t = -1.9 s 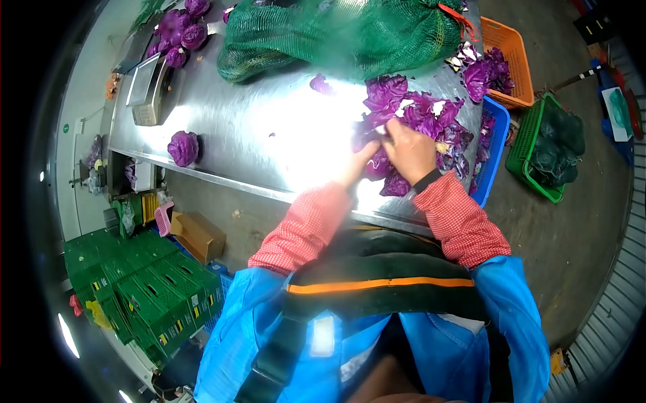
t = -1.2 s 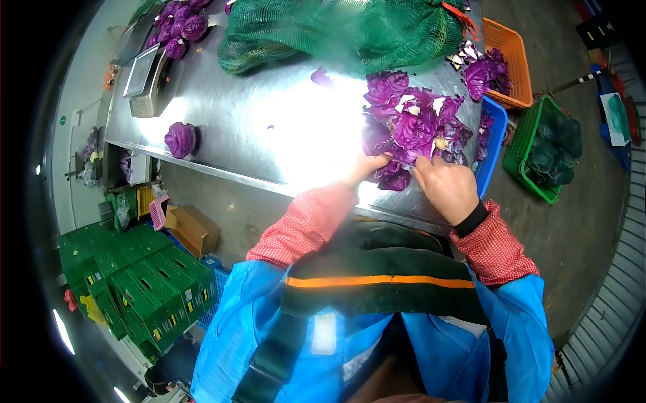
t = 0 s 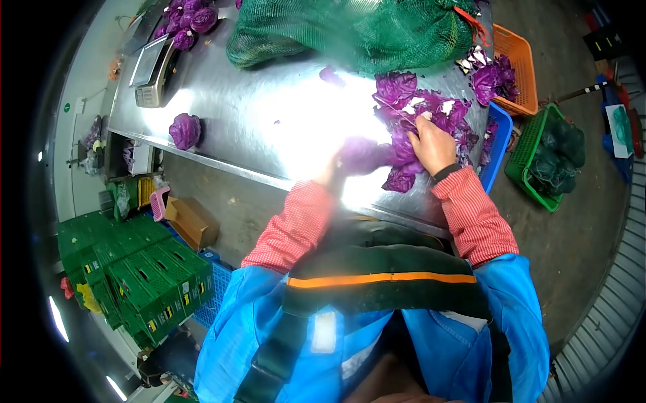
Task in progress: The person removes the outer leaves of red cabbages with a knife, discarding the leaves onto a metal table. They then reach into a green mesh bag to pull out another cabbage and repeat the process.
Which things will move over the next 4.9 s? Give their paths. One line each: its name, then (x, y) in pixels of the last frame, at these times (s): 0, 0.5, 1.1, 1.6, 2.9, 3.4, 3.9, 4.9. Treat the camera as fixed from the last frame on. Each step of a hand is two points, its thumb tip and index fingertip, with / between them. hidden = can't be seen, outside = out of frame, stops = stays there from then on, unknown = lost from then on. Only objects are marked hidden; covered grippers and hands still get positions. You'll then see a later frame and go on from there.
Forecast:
red cabbage: (359, 155) (378, 136) (385, 131) (386, 129) (382, 138) (366, 145) (371, 158) (364, 150)
curved knife: (409, 121) (397, 100) (392, 138) (397, 118) (398, 120) (386, 107) (412, 127) (386, 139)
left hand: (343, 140)/(344, 127) (374, 162)/(351, 111) (400, 146)/(373, 114) (398, 150)/(374, 116) (396, 154)/(377, 119) (387, 161)/(360, 130) (382, 167)/(373, 142) (350, 134)/(371, 127)
right hand: (411, 134)/(421, 129) (405, 120)/(390, 123) (411, 154)/(414, 153) (409, 126)/(413, 131) (397, 129)/(407, 129) (393, 127)/(401, 124) (409, 149)/(426, 137) (376, 156)/(383, 135)

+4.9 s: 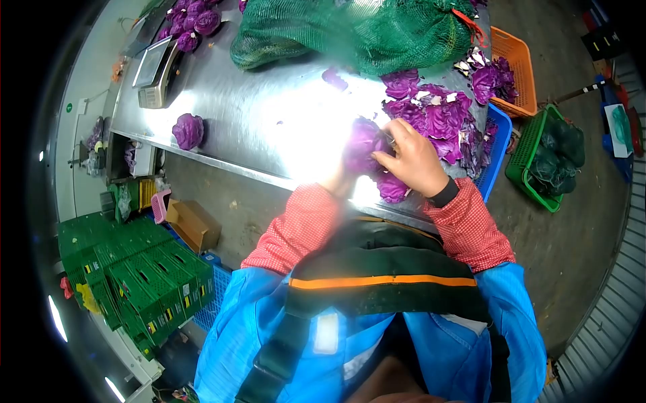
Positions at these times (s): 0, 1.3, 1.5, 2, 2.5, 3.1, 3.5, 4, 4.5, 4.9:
red cabbage: (365, 146) (379, 116) (378, 121) (369, 129) (251, 122) (177, 61) stops
curved knife: (387, 136) (402, 87) (401, 88) (379, 92) (374, 153) (447, 138) (448, 136) (450, 133) (444, 120) (445, 119)
green mesh bag: (351, 32) (351, 32) (351, 32) (351, 32) (351, 32) (351, 32) (351, 32) (351, 32) (359, 26) (351, 11)
pile of purple cabbage leaves: (434, 121) (434, 121) (434, 121) (434, 121) (427, 128) (471, 122) (469, 100) (472, 124) (465, 121) (465, 121)
left hand: (352, 131)/(373, 124) (346, 105)/(372, 112) (373, 135)/(355, 102) (379, 151)/(355, 100) (250, 120)/(274, 123) (433, 198)/(486, 105) (401, 175)/(454, 103) outside (235, 48)/(237, 54) (238, 16)/(240, 19)
right hand: (377, 153)/(384, 132) (393, 126)/(404, 92) (402, 114)/(394, 102) (381, 116)/(376, 106) (371, 158)/(377, 149) (442, 144)/(450, 132) (446, 133)/(454, 125) (449, 143)/(456, 134) (443, 135)/(452, 128) (444, 134)/(454, 126)

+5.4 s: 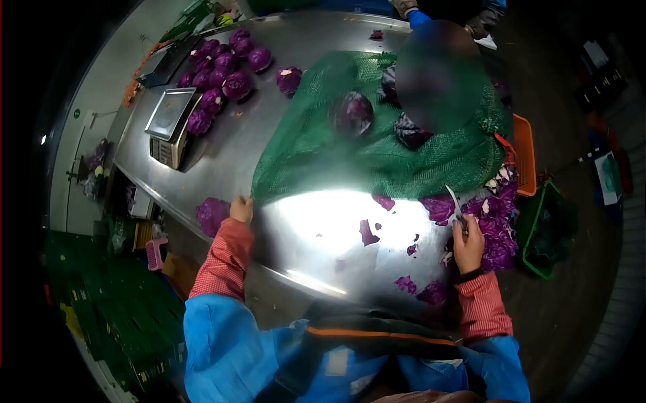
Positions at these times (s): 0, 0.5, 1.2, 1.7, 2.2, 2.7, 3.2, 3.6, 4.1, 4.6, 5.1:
red cabbage: (353, 114) (362, 125) (390, 212) (437, 244) (446, 237) (439, 252) (416, 258) (415, 261) (412, 266) (408, 278) (416, 281)
curved knife: (458, 210) (409, 107) (427, 197) (451, 248) (452, 238) (445, 233) (436, 221) (432, 201) (423, 219) (412, 238) hidden
left hand: (247, 198)/(244, 195) (347, 111)/(334, 108) (382, 215)/(377, 175) (446, 266)/(436, 218) (455, 256)/(444, 215) (450, 279)/(439, 231) (427, 253)/(409, 231) (422, 268)/(410, 233) (422, 278)/(405, 240) (412, 296)/(403, 258) (435, 299)/(421, 260)
right hand: (458, 224)/(461, 216) (406, 126)/(406, 128) (425, 214)/(418, 207) (450, 263)/(452, 259) (456, 248)/(456, 245) (447, 249)/(449, 241) (435, 238)/(450, 227) (435, 213)/(439, 213) (425, 249)/(429, 238) (406, 255)/(406, 238) (418, 251)/(420, 242)

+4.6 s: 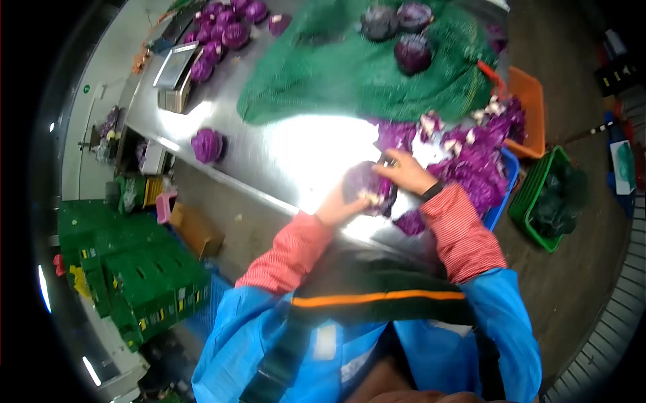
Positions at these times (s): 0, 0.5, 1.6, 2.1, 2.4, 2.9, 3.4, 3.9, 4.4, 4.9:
red cabbage: (368, 187) (369, 182) (365, 180) (380, 172) (381, 175) (373, 179) (386, 178) (386, 182) (382, 180) (381, 182)
curved knife: (384, 155) hidden (386, 156) (403, 171) (410, 151) (400, 177) (392, 165) (384, 153) (391, 168) (392, 171)
left hand: (369, 205)/(363, 163) (382, 196)/(377, 162) (377, 187)/(362, 156) (403, 169)/(376, 149) (397, 176)/(376, 150) (381, 188)/(363, 145) (392, 192)/(383, 152) (388, 205)/(379, 151) (384, 198)/(376, 152) (383, 198)/(376, 155)
right hand: (375, 170)/(379, 156) (386, 165)/(390, 158) (390, 171)/(396, 173) (409, 177)/(415, 182) (400, 163)/(414, 149) (406, 181)/(413, 180) (401, 177)/(409, 169) (397, 158)/(400, 155) (397, 184)/(403, 167) (401, 184)/(405, 171)

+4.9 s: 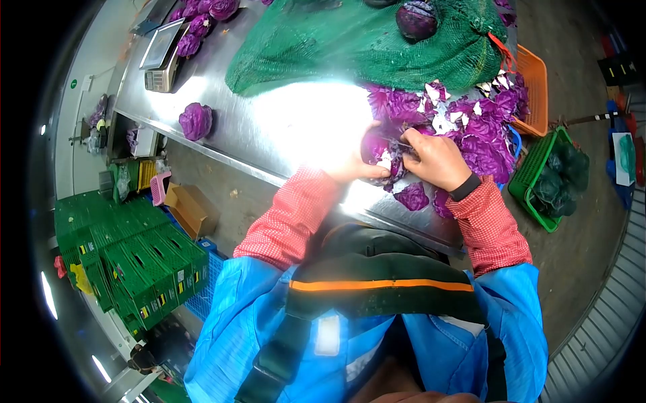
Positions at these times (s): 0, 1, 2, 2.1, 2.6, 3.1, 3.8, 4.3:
red cabbage: (384, 153) (390, 152) (393, 144) (393, 145) (380, 154) (386, 159) (390, 165) (392, 164)
curved knife: (397, 142) (418, 116) (408, 152) (408, 147) (418, 129) (401, 147) (398, 127) (398, 116)
left hand: (386, 171)/(379, 124) (386, 170)/(377, 118) (414, 149)/(380, 117) (414, 147)/(380, 118) (391, 172)/(366, 130) (393, 179)/(378, 134) (389, 188)/(385, 141) (391, 190)/(387, 145)
right hand: (407, 156)/(410, 143) (419, 126)/(426, 122) (416, 165)/(423, 168) (417, 160)/(422, 164) (419, 134)/(427, 135) (404, 151)/(412, 146) (394, 138)/(395, 133) (405, 128)/(406, 119)

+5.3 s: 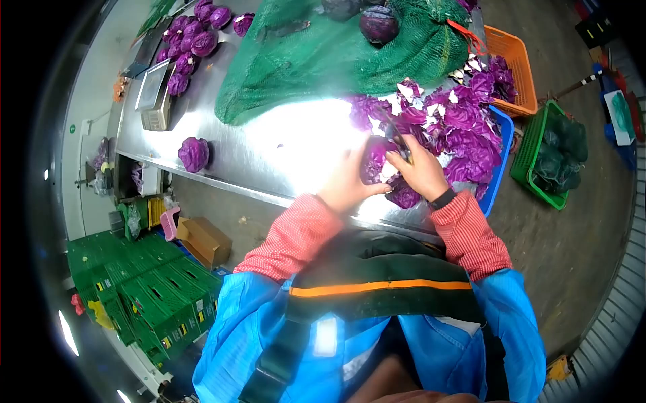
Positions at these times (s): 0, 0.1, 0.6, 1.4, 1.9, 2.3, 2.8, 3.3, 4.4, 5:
red cabbage: (380, 161) (384, 161) (392, 141) (384, 147) (388, 148) (391, 147) (396, 155) (383, 154) (365, 152) (370, 170)
curved knife: (398, 140) (394, 130) (403, 145) (397, 115) (416, 158) (422, 151) (425, 119) (408, 137) (428, 116) (359, 141)
left hand: (388, 190)/(373, 135) (384, 189)/(379, 133) (407, 161)/(377, 115) (393, 170)/(369, 121) (397, 171)/(377, 120) (394, 170)/(379, 118) (397, 176)/(386, 122) (384, 177)/(375, 123) (376, 173)/(351, 126) (386, 184)/(366, 146)
right hand: (390, 155)/(400, 138) (392, 140)/(399, 130) (418, 159)/(426, 165) (409, 133)/(413, 129) (432, 172)/(438, 172) (440, 164)/(446, 164) (433, 130)/(434, 136) (405, 149)/(415, 132) (432, 127)/(437, 126) (374, 161)/(371, 144)

